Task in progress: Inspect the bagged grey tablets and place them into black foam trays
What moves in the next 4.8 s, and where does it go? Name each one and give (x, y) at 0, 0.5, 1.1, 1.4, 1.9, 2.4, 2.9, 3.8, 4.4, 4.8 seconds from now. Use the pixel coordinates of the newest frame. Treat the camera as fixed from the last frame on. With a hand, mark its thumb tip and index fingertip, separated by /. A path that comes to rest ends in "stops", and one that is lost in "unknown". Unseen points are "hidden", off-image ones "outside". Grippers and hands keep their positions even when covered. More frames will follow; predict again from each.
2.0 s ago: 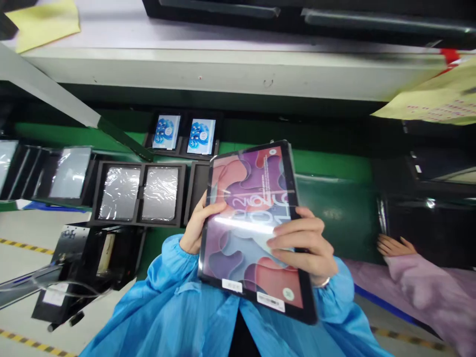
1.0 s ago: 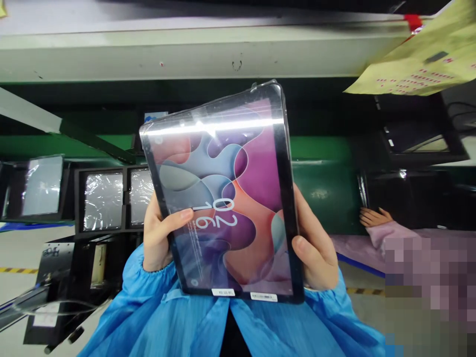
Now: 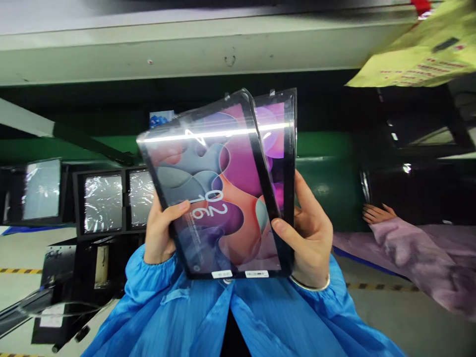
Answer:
bagged grey tablet with pink-orange wallpaper: (214, 193) (201, 194) (218, 183) (221, 183) (183, 189) (198, 190) (202, 187) (295, 182) (285, 182) (285, 182)
bagged grey tablet with purple wallpaper: (274, 164) (257, 192) (277, 190) (279, 191) (270, 189) (249, 186) (245, 187) (327, 188) (332, 193) (332, 193)
bagged grey tablet with blue wallpaper: (189, 129) (189, 129) (189, 129) (189, 129) (189, 129) (189, 129) (189, 129) (189, 129) (204, 131) (204, 134)
bagged grey tablet with blue wallpaper: (229, 129) (229, 129) (229, 129) (229, 129) (229, 129) (229, 129) (229, 129) (229, 129) (245, 132) (250, 137)
black foam tray: (218, 185) (218, 185) (218, 185) (218, 185) (218, 185) (218, 185) (224, 188) (309, 188) (312, 193) (312, 193)
black foam tray: (209, 131) (209, 131) (209, 131) (209, 131) (209, 131) (209, 131) (209, 131) (209, 131) (224, 135) (227, 140)
left hand: (190, 198)/(174, 172) (192, 190)/(180, 175) (191, 179)/(183, 165) (194, 179)/(187, 166) (169, 183)/(164, 181) (193, 184)/(185, 173) (183, 189)/(176, 183) (273, 201)/(273, 192) (181, 137)/(176, 136) (182, 137)/(180, 141)
right hand: (266, 217)/(290, 170) (271, 188)/(278, 177) (285, 191)/(286, 172) (288, 190)/(287, 173) (290, 189)/(294, 175) (265, 182)/(267, 173) (270, 191)/(276, 187) unknown

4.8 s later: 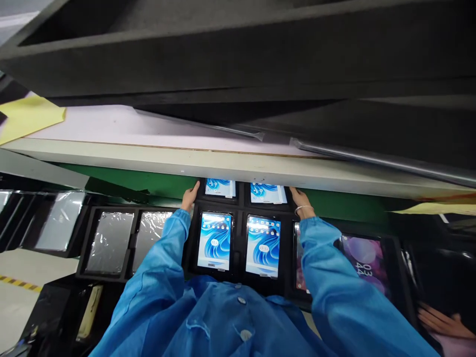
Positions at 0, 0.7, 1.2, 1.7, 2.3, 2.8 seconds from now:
bagged grey tablet with blue wallpaper: (221, 186) (196, 235) (193, 235) (194, 264) outside outside
bagged grey tablet with blue wallpaper: (268, 192) (247, 244) (248, 240) (284, 264) (315, 332) (323, 342)
black foam tray: (243, 192) (222, 239) stops
left hand: (199, 184)/(197, 186) (197, 241)/(184, 230) (216, 230)/(206, 211) unknown
right hand: (287, 184)/(289, 184) (248, 256)/(260, 239) (226, 238)/(244, 214) (287, 262)/(296, 255) (321, 353)/(334, 321) outside/(338, 350)

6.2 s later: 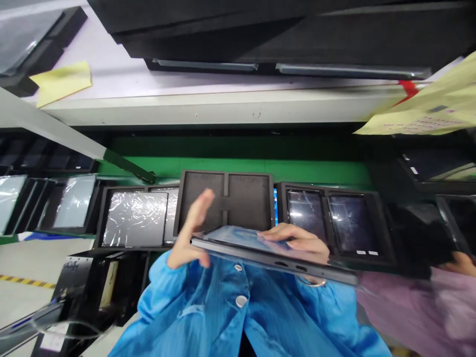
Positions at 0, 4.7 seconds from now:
bagged grey tablet with blue wallpaper: (268, 253) (249, 268)
right hand: (299, 261)/(291, 245) (275, 257)/(268, 262)

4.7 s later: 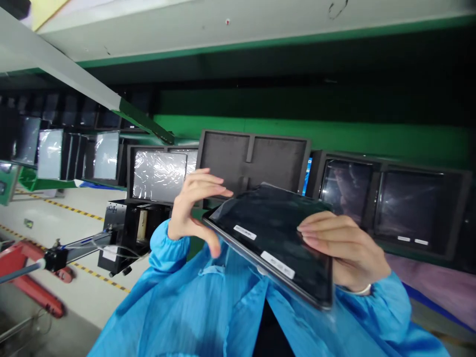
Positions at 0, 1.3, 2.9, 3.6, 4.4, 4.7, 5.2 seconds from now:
bagged grey tablet with blue wallpaper: (274, 236) (268, 221) hidden (267, 230) (257, 183) (261, 177) (265, 180)
left hand: (237, 244)/(229, 195) (263, 240)/(272, 241) (243, 218)/(234, 180) (203, 218)/(212, 216) (218, 185)/(207, 153) (218, 189)/(202, 149) (220, 196)/(204, 150)
right hand: (306, 229)/(304, 235) (309, 261)/(307, 259) unknown

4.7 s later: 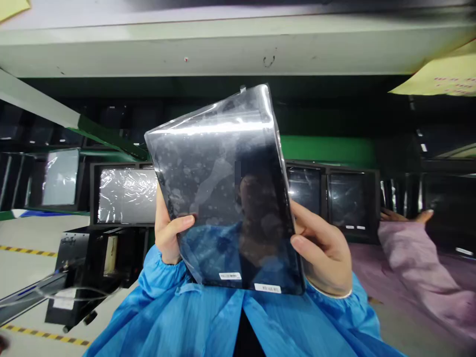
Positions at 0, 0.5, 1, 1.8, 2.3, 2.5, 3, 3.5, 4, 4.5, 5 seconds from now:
bagged grey tablet with blue wallpaper: (227, 196) (230, 199) (234, 197) (250, 181) (245, 181) (263, 178) (356, 205) (363, 202) (382, 201) (385, 203) (412, 209)
black foam tray: hidden hidden hidden (223, 181) (217, 179) (228, 175) (323, 195) (332, 197) (348, 199) (352, 200) (378, 219)
left hand: (191, 209)/(174, 170) (193, 216)/(174, 172) (201, 209)/(183, 168) (199, 173)/(190, 161) (172, 179)/(169, 181) (178, 173)/(171, 171) (274, 193)/(264, 184) (236, 186)/(232, 183) (299, 187)/(290, 180) (282, 177)/(279, 173) (315, 225)/(313, 220)
right hand: (289, 236)/(276, 197) (291, 248)/(284, 203) (290, 239)/(285, 199) (268, 194)/(272, 187) (266, 192)/(271, 190) (286, 197)/(291, 200) (393, 219)/(391, 222) (270, 193)/(278, 177) (272, 198)/(273, 180) (279, 201)/(288, 182) (311, 238)/(326, 216)

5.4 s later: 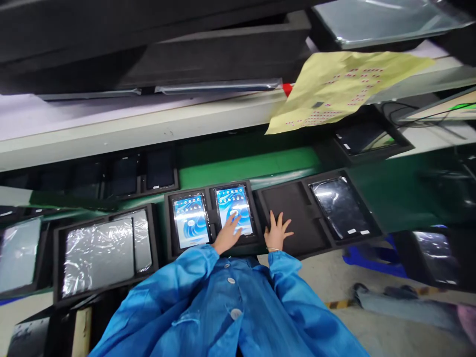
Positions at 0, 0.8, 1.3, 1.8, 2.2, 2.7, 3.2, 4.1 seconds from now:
bagged grey tablet with blue wallpaper: (340, 207) (329, 212) hidden hidden hidden hidden hidden hidden
black foam tray: (314, 213) (268, 213) (268, 213) hidden hidden hidden hidden hidden
black foam tray with two lit tablets: (212, 217) (211, 226) stops
black foam tray with bagged grey tablets: (107, 254) (107, 254) (107, 254) (107, 254) (109, 260) (110, 259) (116, 257) (101, 255)
left hand: (239, 227)/(241, 216) (169, 263)/(169, 250) (157, 248)/(163, 230) (119, 282)/(107, 278) (106, 290)/(100, 294) (98, 294)/(97, 293) (115, 287)/(114, 290) (111, 248)/(98, 247)
right hand: (268, 227)/(270, 211) (249, 234)/(253, 225) (190, 180)/(193, 175) (163, 197)/(166, 191) (152, 216)/(154, 212) (151, 217)/(153, 212) (156, 220)/(158, 214) (146, 215)/(148, 209)

